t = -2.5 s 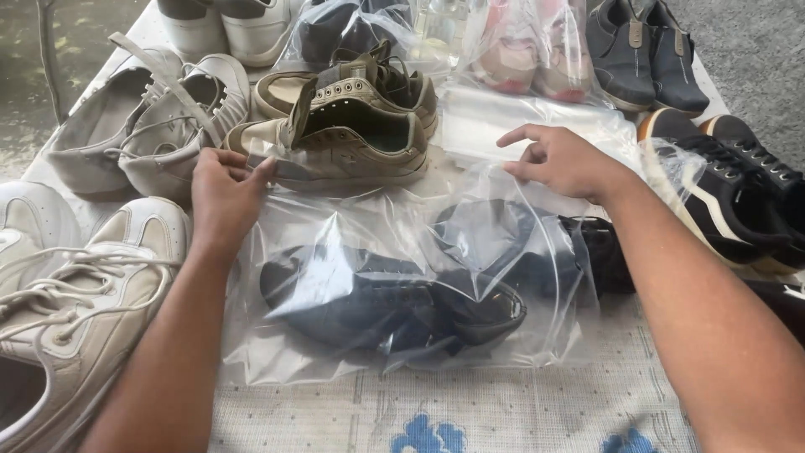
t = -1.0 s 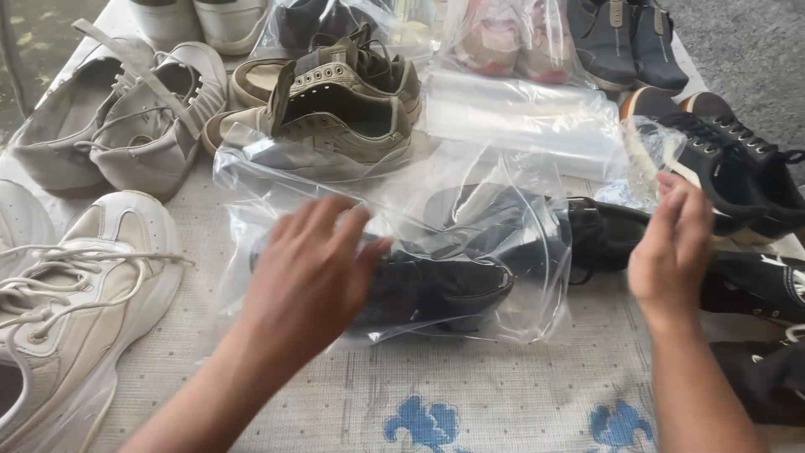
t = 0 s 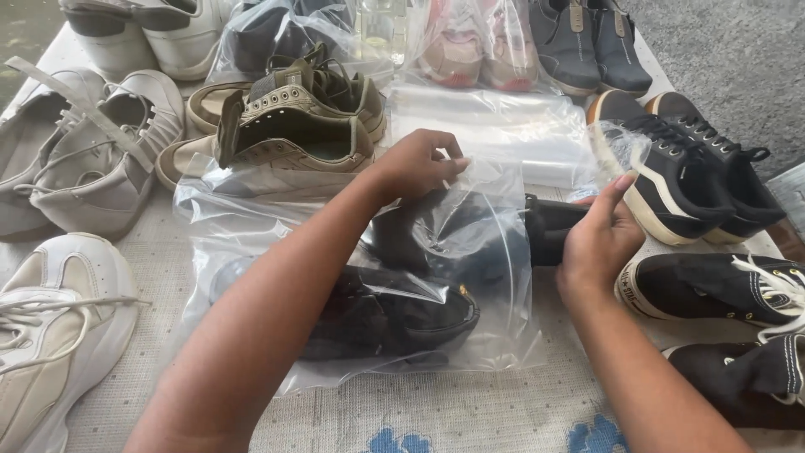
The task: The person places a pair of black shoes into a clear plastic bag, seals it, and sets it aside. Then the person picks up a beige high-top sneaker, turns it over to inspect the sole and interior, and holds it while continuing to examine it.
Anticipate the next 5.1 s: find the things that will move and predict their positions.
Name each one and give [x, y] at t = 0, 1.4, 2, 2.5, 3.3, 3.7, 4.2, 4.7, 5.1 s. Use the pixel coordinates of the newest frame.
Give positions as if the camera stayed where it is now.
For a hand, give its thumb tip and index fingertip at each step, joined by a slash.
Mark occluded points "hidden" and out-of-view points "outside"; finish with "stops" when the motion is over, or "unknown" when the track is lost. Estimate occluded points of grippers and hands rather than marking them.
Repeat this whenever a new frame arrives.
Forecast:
clear plastic zip bag: [365, 271] [371, 273] [354, 282] [342, 281] [344, 280] [352, 277] [352, 279] [372, 270] [389, 276]
black lace-up shoe: [484, 235] [428, 248] [410, 249] [391, 250] [374, 236] [360, 236] [314, 229] [306, 247] [306, 247]
left hand: [467, 165]/[464, 167] [481, 172]/[475, 182] [323, 273]/[316, 215] [347, 326]/[336, 235] [395, 183]/[385, 170] [449, 161]/[439, 162] [455, 156]/[455, 163] [459, 154]/[453, 155] [447, 158]/[426, 162]
right hand: [628, 174]/[575, 211] [465, 281]/[504, 229] [483, 276]/[524, 241] [531, 235]/[494, 237] [490, 217]/[491, 229] [449, 221]/[467, 231] [433, 260]/[434, 233] [501, 213]/[509, 185] [560, 167]/[499, 184]

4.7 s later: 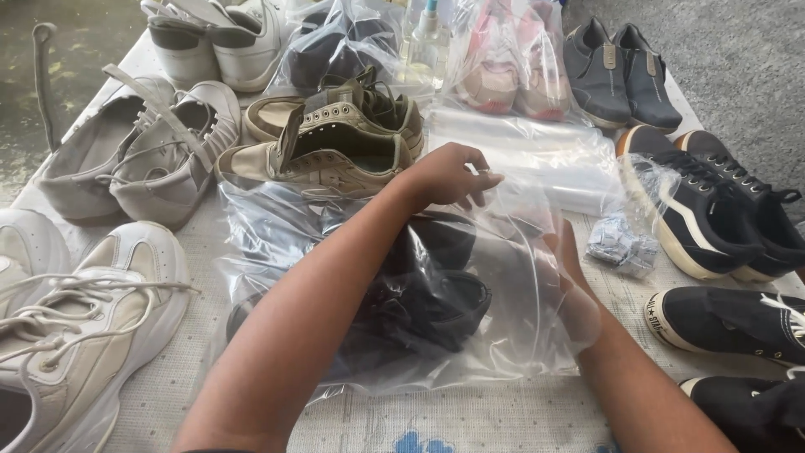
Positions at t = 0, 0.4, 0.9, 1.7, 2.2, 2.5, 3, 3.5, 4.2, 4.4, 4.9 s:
clear plastic zip bag: [402, 283] [419, 290] [411, 297] [419, 298] [421, 296] [418, 299] [397, 291] [430, 295] [433, 307] [433, 306] [426, 308]
black lace-up shoe: [377, 325] [377, 325] [377, 325] [400, 328] [393, 339] [391, 337] [387, 335] [395, 334] [400, 346] [397, 347] [411, 353]
black lace-up shoe: [358, 242] [358, 242] [358, 242] [386, 257] [374, 274] [371, 277] [360, 275] [379, 264] [384, 275] [377, 280] [371, 282]
left hand: [497, 180]/[490, 180] [486, 182]/[463, 185] [494, 248]/[473, 201] [435, 253]/[412, 212] [461, 312]/[425, 216] [462, 343]/[423, 218] [471, 340]/[431, 213] [322, 239]/[263, 217] [249, 219]/[245, 245] [265, 238]/[229, 258] [500, 181]/[463, 175]
right hand: [531, 238]/[539, 212] [591, 198]/[530, 210] [517, 248]/[527, 262] [514, 268]/[528, 282] [539, 244]/[577, 229] [498, 264]/[513, 266] [531, 243]/[509, 259] [583, 251]/[591, 253] [593, 296]/[603, 323] [634, 275]/[612, 288] [611, 365]/[618, 340]

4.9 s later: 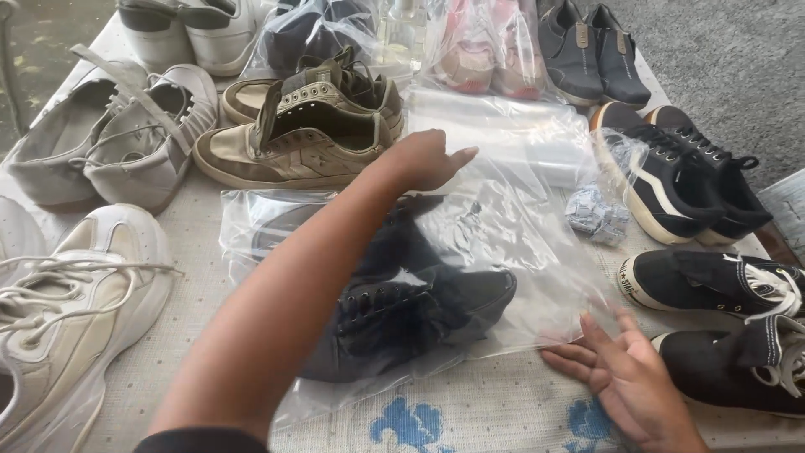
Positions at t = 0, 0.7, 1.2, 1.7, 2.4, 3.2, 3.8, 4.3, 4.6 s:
clear plastic zip bag: [409, 277] [434, 284] [463, 275] [479, 210] [456, 281] [448, 280] [439, 286] stops
black lace-up shoe: [396, 321] [460, 342] [516, 313] [526, 266] [507, 328] [501, 321] stops
black lace-up shoe: [352, 245] [378, 297] [420, 311] [428, 271] [407, 328] [401, 322] stops
left hand: [476, 150]/[441, 147] [414, 171]/[407, 176] [374, 149]/[359, 153] [351, 52]/[372, 74] [354, 161]/[360, 171] [402, 133]/[401, 133] [391, 151]/[385, 143] [384, 159]/[376, 146] [380, 158]/[372, 144]
right hand: [583, 318]/[591, 297] [571, 206]/[565, 214] [518, 152]/[518, 172] [600, 87]/[579, 100] [528, 172]/[526, 174] [406, 146]/[407, 128] [382, 158]/[386, 145] [372, 160]/[377, 148] [373, 158]/[378, 147]

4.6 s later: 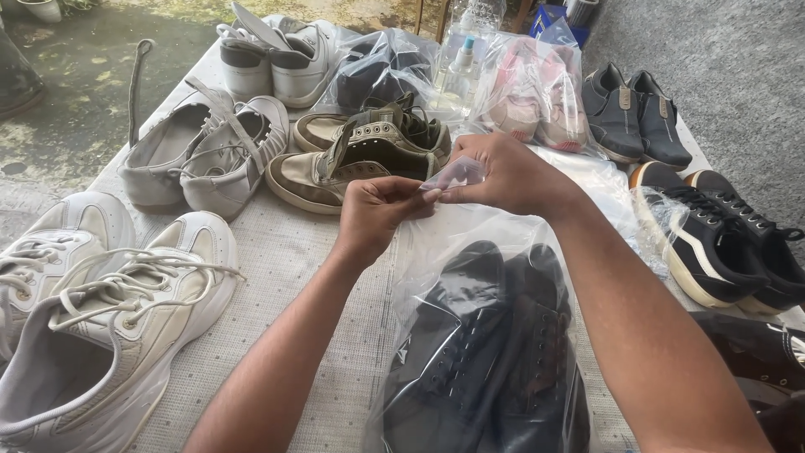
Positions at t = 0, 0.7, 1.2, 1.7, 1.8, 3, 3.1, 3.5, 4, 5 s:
left hand: [440, 197]/[433, 184] [439, 196]/[432, 189] [435, 195]/[429, 186] [440, 204]/[436, 196] [440, 203]/[436, 197] [456, 202]/[447, 201] [457, 203]/[448, 202] [444, 210]/[440, 203] [441, 198]/[435, 197] [423, 193]/[415, 188]
right hand: [436, 197]/[440, 187] [424, 196]/[430, 189] [432, 201]/[439, 197] [438, 205]/[448, 201] [439, 207]/[450, 201] [456, 207]/[456, 200] [449, 204]/[450, 197] [460, 205]/[464, 205] [476, 207]/[482, 208] [442, 190]/[443, 188]

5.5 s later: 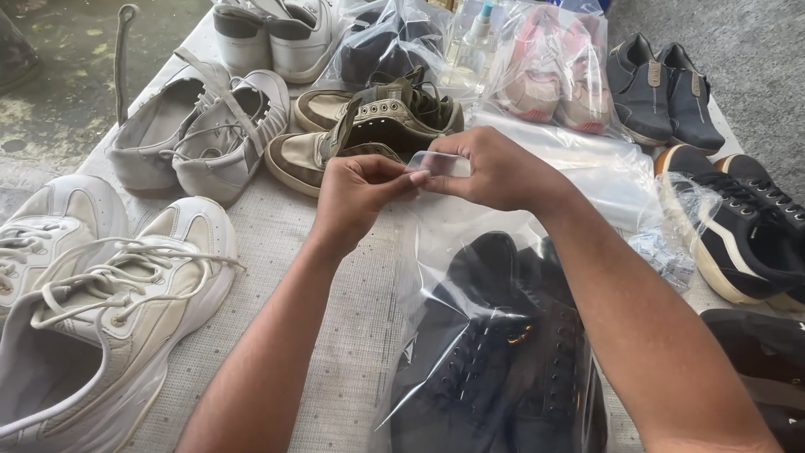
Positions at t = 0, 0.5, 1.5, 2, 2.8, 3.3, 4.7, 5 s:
left hand: [427, 181]/[420, 174] [426, 173]/[417, 173] [399, 173]/[396, 171] [402, 166]/[398, 173] [423, 178]/[415, 182] [420, 175]/[412, 178] [404, 175]/[400, 185] [465, 244]/[440, 250]
right hand: [413, 185]/[426, 186] [479, 196]/[483, 197] [531, 202]/[532, 191] [566, 205]/[562, 189] [569, 209]/[580, 173] [572, 211]/[579, 193] [579, 203]/[571, 207] [587, 241]/[566, 257]

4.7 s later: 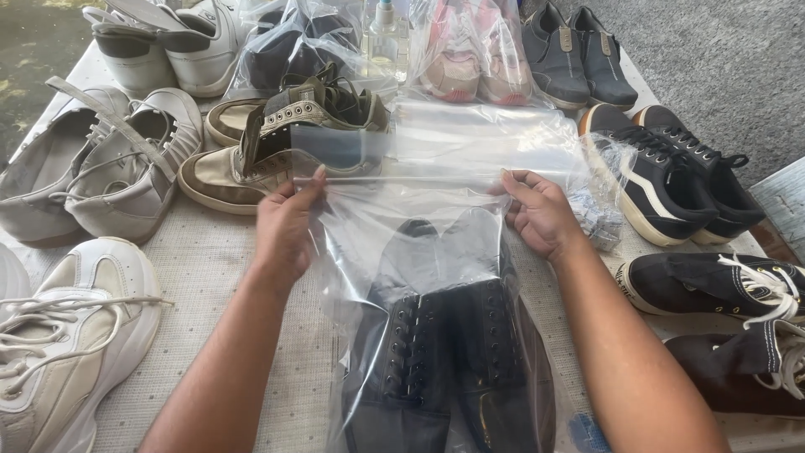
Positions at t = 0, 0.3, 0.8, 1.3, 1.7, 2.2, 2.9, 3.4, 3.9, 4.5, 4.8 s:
clear plastic zip bag: [434, 302] [434, 312] [434, 292] [426, 233] [435, 240] [452, 278] [452, 284] [443, 297] [445, 289] [450, 286] [452, 295]
black lace-up shoe: [493, 337] [492, 341] [487, 313] [482, 263] [489, 271] [492, 311] [488, 318] [487, 328] [489, 323] [493, 314] [491, 323]
black lace-up shoe: [399, 342] [399, 347] [391, 328] [385, 282] [392, 285] [401, 314] [400, 322] [405, 327] [397, 327] [405, 316] [410, 321]
left hand: [324, 178]/[324, 189] [382, 242]/[371, 249] [399, 234]/[383, 210] [350, 164]/[356, 133] [319, 154]/[346, 122] [354, 200]/[345, 185] [387, 270]/[377, 232] [427, 395]/[396, 315] [465, 243]/[462, 197] [388, 246]/[365, 219] [415, 330]/[387, 268]
right hand: [505, 178]/[500, 182] [510, 216]/[499, 233] [506, 205]/[505, 209] [542, 144]/[531, 148] [547, 150]/[518, 141] [520, 199]/[538, 190] [510, 229]/[504, 200] [490, 378]/[510, 287] [458, 238]/[453, 193] [509, 224]/[508, 196] [492, 307]/[506, 243]

